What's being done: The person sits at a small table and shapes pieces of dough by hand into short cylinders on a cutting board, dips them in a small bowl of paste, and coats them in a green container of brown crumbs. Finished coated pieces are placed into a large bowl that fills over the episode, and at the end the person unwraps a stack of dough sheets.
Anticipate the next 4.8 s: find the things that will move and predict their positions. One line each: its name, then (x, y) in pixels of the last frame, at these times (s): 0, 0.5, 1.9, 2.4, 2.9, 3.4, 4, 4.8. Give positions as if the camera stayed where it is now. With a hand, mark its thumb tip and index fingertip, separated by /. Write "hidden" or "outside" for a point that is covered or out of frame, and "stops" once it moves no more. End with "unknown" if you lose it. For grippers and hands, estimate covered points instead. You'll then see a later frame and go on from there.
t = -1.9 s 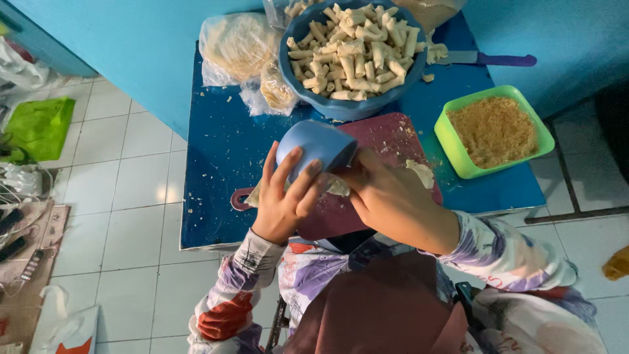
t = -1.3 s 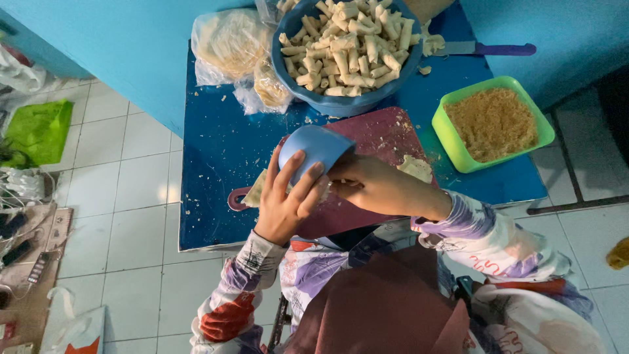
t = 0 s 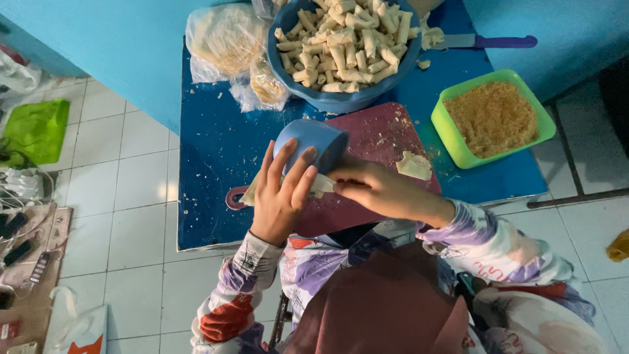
small blue bowl of paste: (311, 148) (299, 169) (167, 198) (49, 254) (23, 289) outside outside outside
white plastic spoon: (323, 183) (322, 178) (172, 198) (50, 253) (23, 289) outside outside hidden
left hand: (307, 177)/(312, 165) (306, 195)/(274, 166) (193, 221)/(115, 190) (82, 276)/outside (61, 312)/outside outside outside outside
right hand: (336, 189)/(326, 180) (347, 189)/(330, 184) (249, 272)/(237, 268) (170, 268)/(173, 254) (154, 290)/(159, 279) outside outside outside/(62, 346)

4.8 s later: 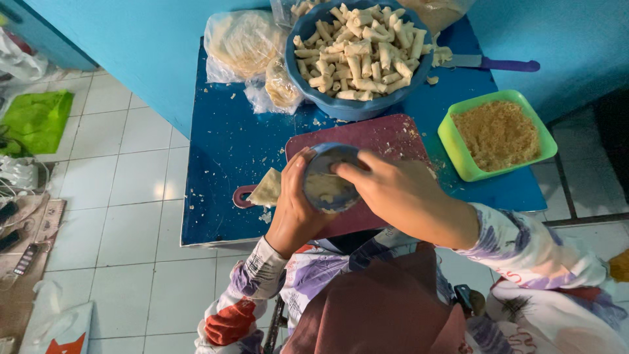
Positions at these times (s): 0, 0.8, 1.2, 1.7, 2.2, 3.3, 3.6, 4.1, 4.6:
small blue bowl of paste: (332, 177) (384, 155) (371, 152) (379, 141) (442, 146) (238, 106) (234, 131) stops
white plastic spoon: hidden hidden hidden (379, 173) (438, 179) (350, 128) (280, 132) (266, 148) (348, 120)
left hand: (342, 201)/(305, 159) (370, 180)/(370, 145) (374, 180)/(361, 140) (369, 170)/(383, 148) (425, 176)/(444, 149) (266, 123)/(205, 91) (243, 148)/(243, 129) (254, 184)/(258, 170) (306, 176)/(311, 163)
right hand: (367, 189)/(343, 171) (394, 185)/(382, 178) (400, 175)/(374, 165) (395, 177)/(379, 172) (458, 173)/(441, 180) (368, 138)/(345, 129) (301, 146)/(284, 133) (287, 162)/(271, 148) (367, 139)/(356, 129)

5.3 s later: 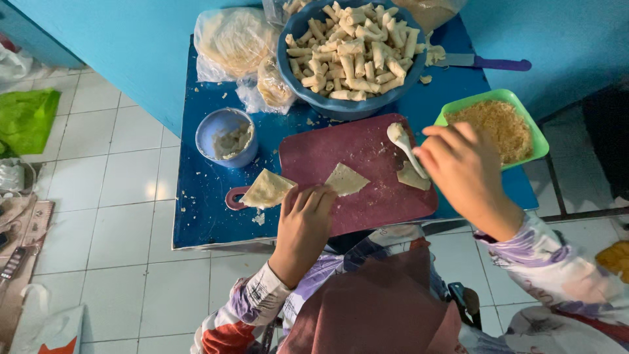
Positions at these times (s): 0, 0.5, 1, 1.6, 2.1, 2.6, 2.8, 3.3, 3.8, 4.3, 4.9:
dough wrapper piece: (346, 180) (346, 180) (346, 180) (319, 175) (315, 175) (322, 173) (322, 172) (324, 171) (320, 170) (320, 176) (315, 174)
left hand: (327, 213)/(333, 193) (321, 193)/(313, 187) (264, 182)/(257, 172) (279, 176)/(266, 162) (276, 180)/(258, 161) (285, 167)/(274, 154) (283, 162)/(275, 151) (284, 160)/(283, 154) (285, 164)/(284, 155) (293, 180)/(287, 167) (289, 174)/(285, 171)
right hand: (421, 154)/(432, 151) (456, 148)/(459, 143) (419, 137)/(421, 136) (290, 173)/(287, 163) (282, 177)/(280, 168) (301, 161)/(302, 155) (301, 161)/(301, 154) (310, 154)/(312, 146) (298, 156)/(296, 146) (309, 172)/(306, 162) (303, 180)/(299, 169)

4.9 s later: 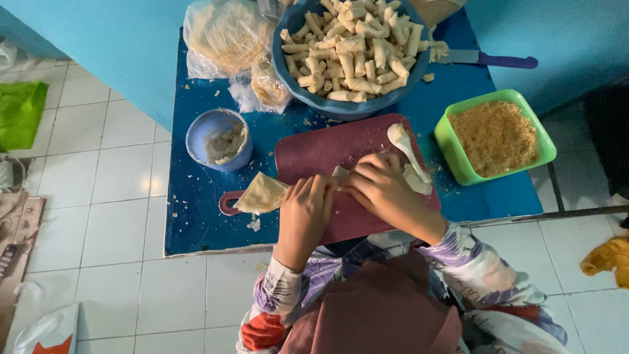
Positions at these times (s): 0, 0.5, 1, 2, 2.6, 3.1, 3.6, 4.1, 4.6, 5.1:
white plastic spoon: (406, 148) (406, 148) (406, 148) (406, 148) (406, 148) (406, 148) (406, 148) (400, 144) (379, 155) (358, 176)
dough wrapper piece: (340, 179) (344, 176) (339, 177) (339, 171) (340, 169) (338, 163) (335, 157) stops
dough wrapper piece: hidden hidden hidden hidden hidden (283, 198) (281, 197) (332, 180) (350, 192) (350, 192)
left hand: (334, 189)/(330, 186) (338, 182)/(334, 178) (337, 191)/(329, 182) (333, 189)/(335, 173) (316, 182)/(315, 155) (297, 210)/(286, 200) (269, 193)/(262, 191) (352, 187)/(343, 187) (346, 221)/(352, 200) (349, 223)/(355, 202)
right hand: (347, 195)/(343, 182) (349, 183)/(349, 173) (351, 190)/(345, 176) (355, 189)/(348, 172) (354, 181)/(346, 158) (348, 167)/(334, 149) (324, 206)/(301, 194) (402, 157)/(404, 143) (404, 175)/(385, 158) (372, 188)/(362, 177)

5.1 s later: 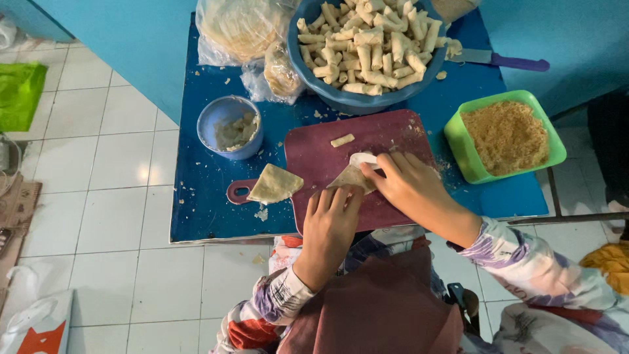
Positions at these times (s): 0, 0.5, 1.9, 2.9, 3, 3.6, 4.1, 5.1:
white plastic spoon: (365, 160) (396, 132) (403, 144) stops
left hand: (352, 211)/(359, 190) (349, 202)/(349, 185) (333, 186)/(330, 177) (349, 192)/(330, 172) (348, 191)/(332, 173) (343, 185)/(339, 177) (350, 189)/(349, 184) (352, 195)/(352, 185)
right hand: (376, 176)/(367, 165) (410, 160)/(408, 147) (492, 142)/(487, 140) (356, 189)/(356, 179) (358, 188)/(358, 180) (374, 184)/(378, 178) (370, 179)/(376, 174) (367, 183)/(365, 171)

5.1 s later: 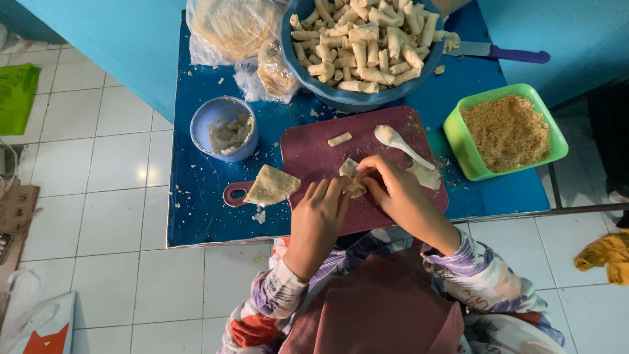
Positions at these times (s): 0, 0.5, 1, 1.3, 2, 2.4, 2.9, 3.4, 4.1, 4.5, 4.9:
dough wrapper piece: (353, 178) (351, 175) (349, 171) (350, 172) (350, 167) (348, 166) (353, 178) (346, 161) (336, 138) stops
left hand: (348, 194)/(347, 184) (343, 199)/(346, 188) (346, 182)/(344, 178) (345, 179)/(344, 176) (344, 177)/(342, 170) (346, 182)/(345, 172) (339, 199)/(346, 184) (343, 184)/(345, 153) (300, 197)/(290, 181) (299, 184)/(295, 180) (277, 174)/(272, 172)
right hand: (362, 182)/(360, 169) (358, 193)/(357, 183) (357, 183)/(358, 171) (359, 184)/(356, 173) (361, 185)/(357, 173) (359, 180)/(354, 165) (363, 192)/(360, 182) (367, 189)/(357, 161) (341, 176)/(329, 167) (336, 191)/(319, 183) (329, 192)/(305, 181)

